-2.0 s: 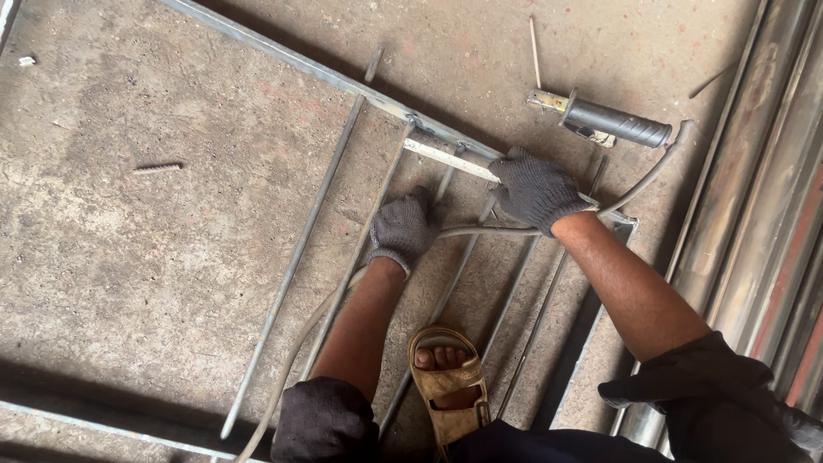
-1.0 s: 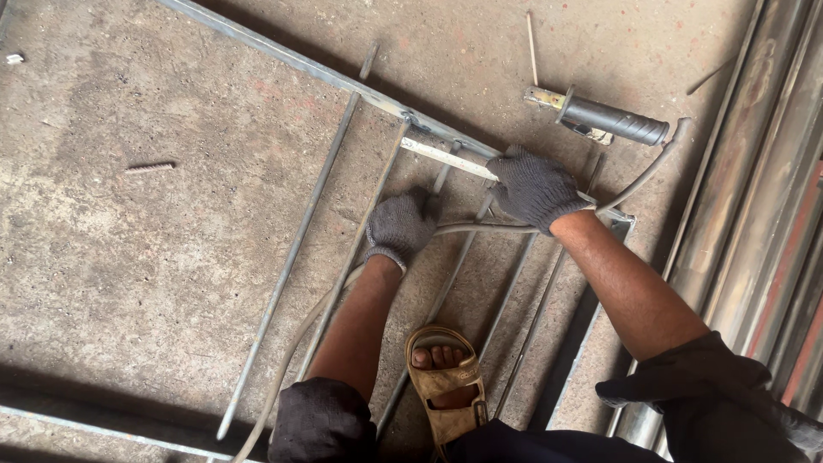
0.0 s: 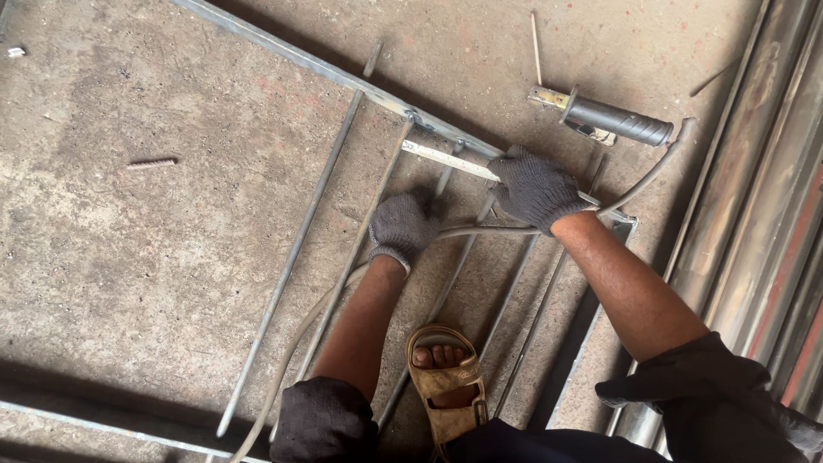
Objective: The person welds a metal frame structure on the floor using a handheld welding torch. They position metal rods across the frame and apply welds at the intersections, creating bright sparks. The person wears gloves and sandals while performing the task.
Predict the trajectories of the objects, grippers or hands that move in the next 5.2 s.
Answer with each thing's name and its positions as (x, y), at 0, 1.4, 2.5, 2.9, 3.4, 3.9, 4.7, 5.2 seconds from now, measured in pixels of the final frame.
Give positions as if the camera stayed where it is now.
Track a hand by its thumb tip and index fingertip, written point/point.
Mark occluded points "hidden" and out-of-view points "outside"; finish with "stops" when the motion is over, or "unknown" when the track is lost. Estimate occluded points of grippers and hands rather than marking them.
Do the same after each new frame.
tape measure: (504, 179) (503, 176) (499, 174) (500, 174) (500, 174) (500, 174) (482, 281) (482, 281)
right hand: (492, 193)/(493, 168) (489, 187)/(496, 172) (489, 185)/(494, 169) (489, 185)/(496, 170) (488, 185)/(495, 169) (488, 184)/(495, 170) (505, 223)/(504, 219) (569, 138)/(597, 100)

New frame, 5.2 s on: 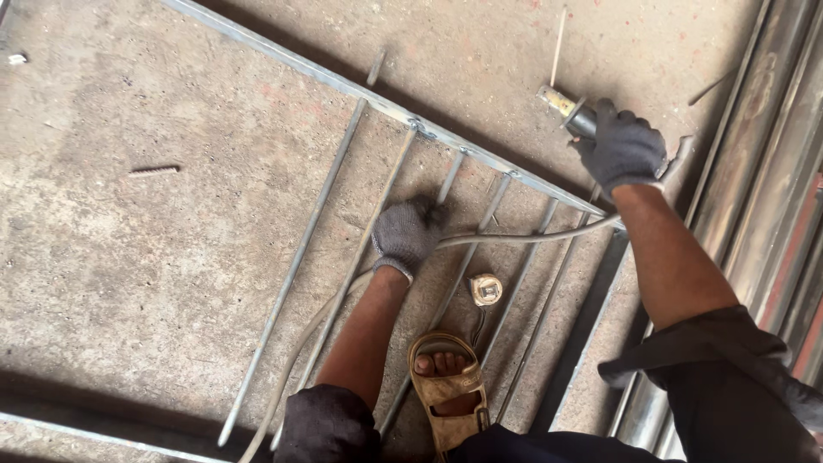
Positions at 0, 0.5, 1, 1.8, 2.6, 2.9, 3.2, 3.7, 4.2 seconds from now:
welding electrode holder: (602, 129) (603, 148) (604, 236) (567, 243) (566, 241) (566, 240) (563, 237) stops
right hand: (571, 147)/(599, 109) (572, 164)/(592, 124) (572, 258)/(587, 234) (540, 268)/(555, 240) (540, 269)/(554, 233) (542, 268)/(555, 235) (540, 265)/(555, 235) (536, 257)/(535, 242) (540, 264)/(542, 239)

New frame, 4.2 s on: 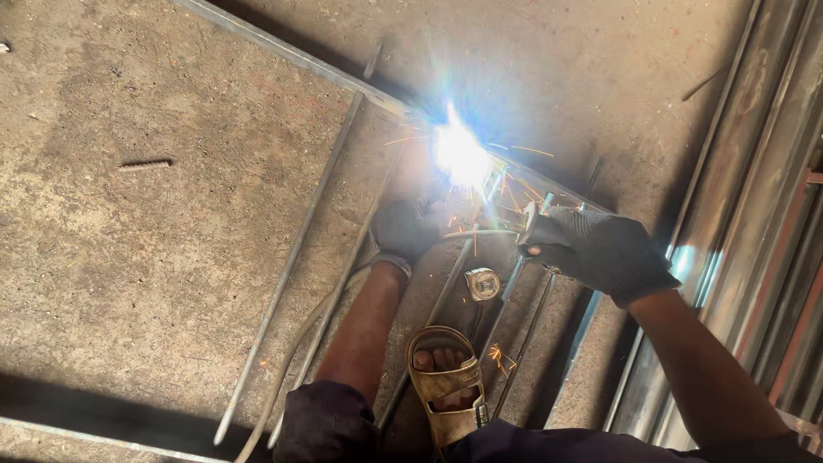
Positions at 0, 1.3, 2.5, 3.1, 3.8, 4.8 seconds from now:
tape measure: (482, 283) (483, 287) (506, 215) (531, 228) (600, 221) (569, 220)
welding electrode holder: (556, 233) (618, 134) stops
thin steel rod: hidden (445, 182) (429, 214) stops
thin steel rod: (441, 298) (441, 298) (442, 301) (455, 300) (455, 300) (461, 294)
left hand: (448, 212)/(432, 214) (445, 205)/(428, 207) (461, 284)/(445, 290) (526, 227)/(521, 234) (480, 185)/(461, 211) (499, 215)/(479, 217)
right hand: (539, 257)/(540, 232) (465, 297)/(480, 270) (476, 219)/(494, 203) (509, 238)/(521, 198) (584, 234)/(579, 208) (562, 232)/(556, 207)

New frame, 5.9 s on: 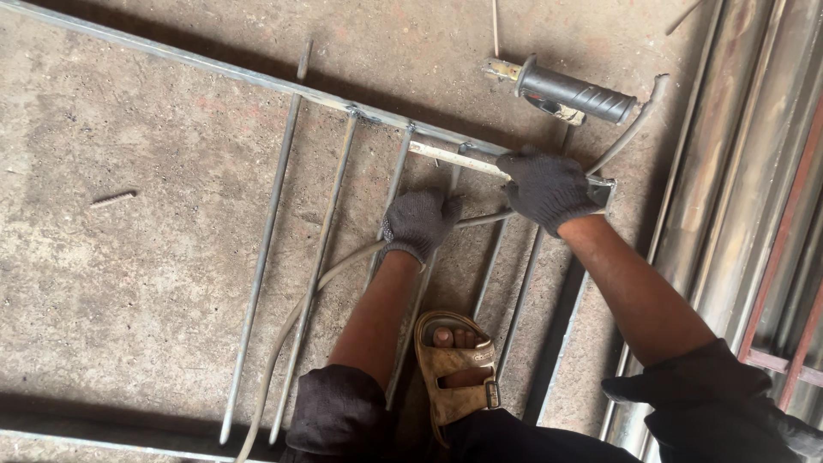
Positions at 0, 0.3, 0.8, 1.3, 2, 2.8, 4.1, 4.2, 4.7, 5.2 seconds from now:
tape measure: (512, 175) (511, 173) (510, 172) (511, 173) (510, 171) (510, 173) (514, 247) (515, 255) stops
welding electrode holder: (566, 90) (566, 90) (566, 90) (566, 90) (566, 90) (566, 90) (566, 90) (566, 90) (567, 98) (590, 232)
right hand: (504, 193)/(500, 167) (503, 191)/(502, 167) (501, 192)/(502, 167) (503, 190)/(503, 167) (502, 191)/(502, 165) (503, 192)/(501, 170) (505, 249)/(495, 215) (521, 208)/(528, 178) (550, 114)/(568, 73) (576, 245)/(588, 222)

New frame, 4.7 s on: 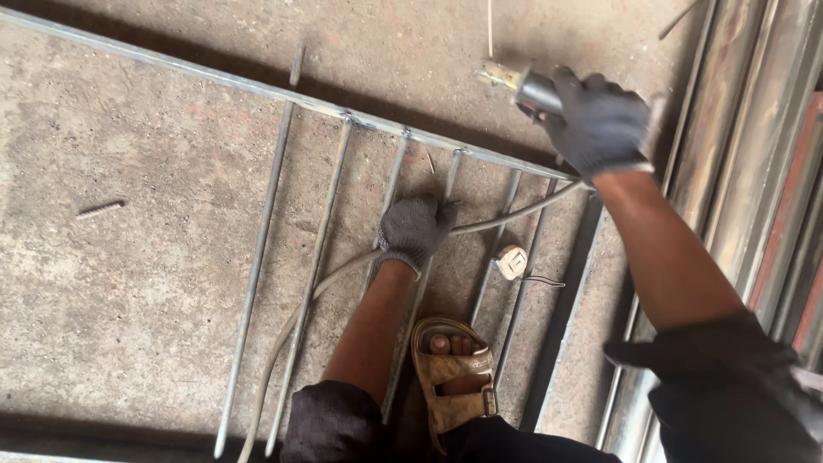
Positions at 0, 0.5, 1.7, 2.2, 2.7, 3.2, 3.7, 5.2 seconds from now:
tape measure: (512, 262) (512, 262) (512, 262) (512, 262) (512, 262) (512, 262) (493, 258) (654, 232)
welding electrode holder: (563, 99) (588, 236) (561, 231) (561, 226) (597, 188) (573, 95) (580, 104) (580, 104)
thin steel rod: (420, 289) (421, 280) (421, 282) (421, 282) (420, 284) (406, 281) (390, 275) (489, 348)
left hand: (455, 202)/(437, 214) (455, 198)/(439, 216) (448, 212)/(432, 210) (442, 213)/(433, 212) (443, 208)/(434, 212) (452, 207)/(435, 212) (455, 208)/(437, 218) (453, 216)/(432, 219)
right hand: (547, 115)/(564, 74) (573, 250)/(585, 226) (568, 262)/(611, 261) (561, 248)/(569, 218) (581, 211)/(603, 186) (566, 118)/(579, 76) (482, 270)/(493, 241) (623, 235)/(632, 218)

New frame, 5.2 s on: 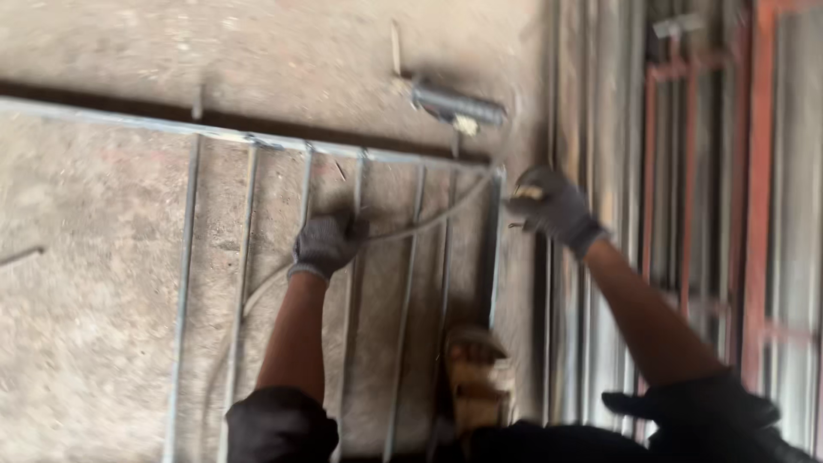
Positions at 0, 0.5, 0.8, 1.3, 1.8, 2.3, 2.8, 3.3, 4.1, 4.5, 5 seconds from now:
tape measure: (527, 194) (521, 212) (502, 217) (574, 211) (536, 223) (552, 229) (484, 206) (529, 179) (515, 191) (521, 198) (474, 179)
welding electrode holder: (453, 104) (453, 104) (453, 104) (447, 94) (408, 114) (442, 102) stops
grey welding cable: (279, 274) (279, 274) (326, 263) (339, 117) (313, 187) stops
thin steel rod: (351, 302) (380, 167) (390, 273) stops
left hand: (366, 214)/(352, 223) (360, 216)/(352, 213) (386, 230)/(371, 220) (323, 140)/(301, 156) (397, 151)/(371, 161) (469, 124)/(463, 149) (465, 194)/(464, 205) (432, 224)/(423, 225) (420, 239)/(408, 238) (420, 238)/(404, 231) (419, 245)/(404, 242)
right hand: (507, 203)/(515, 187) (507, 219)/(510, 204) (483, 228)/(492, 206) (551, 222)/(563, 200) (517, 237)/(528, 219) (527, 237)/(538, 218) (481, 217)/(464, 179) (527, 191)/(515, 172) (507, 206)/(501, 187) (516, 212)/(509, 194) (471, 191)/(474, 174)

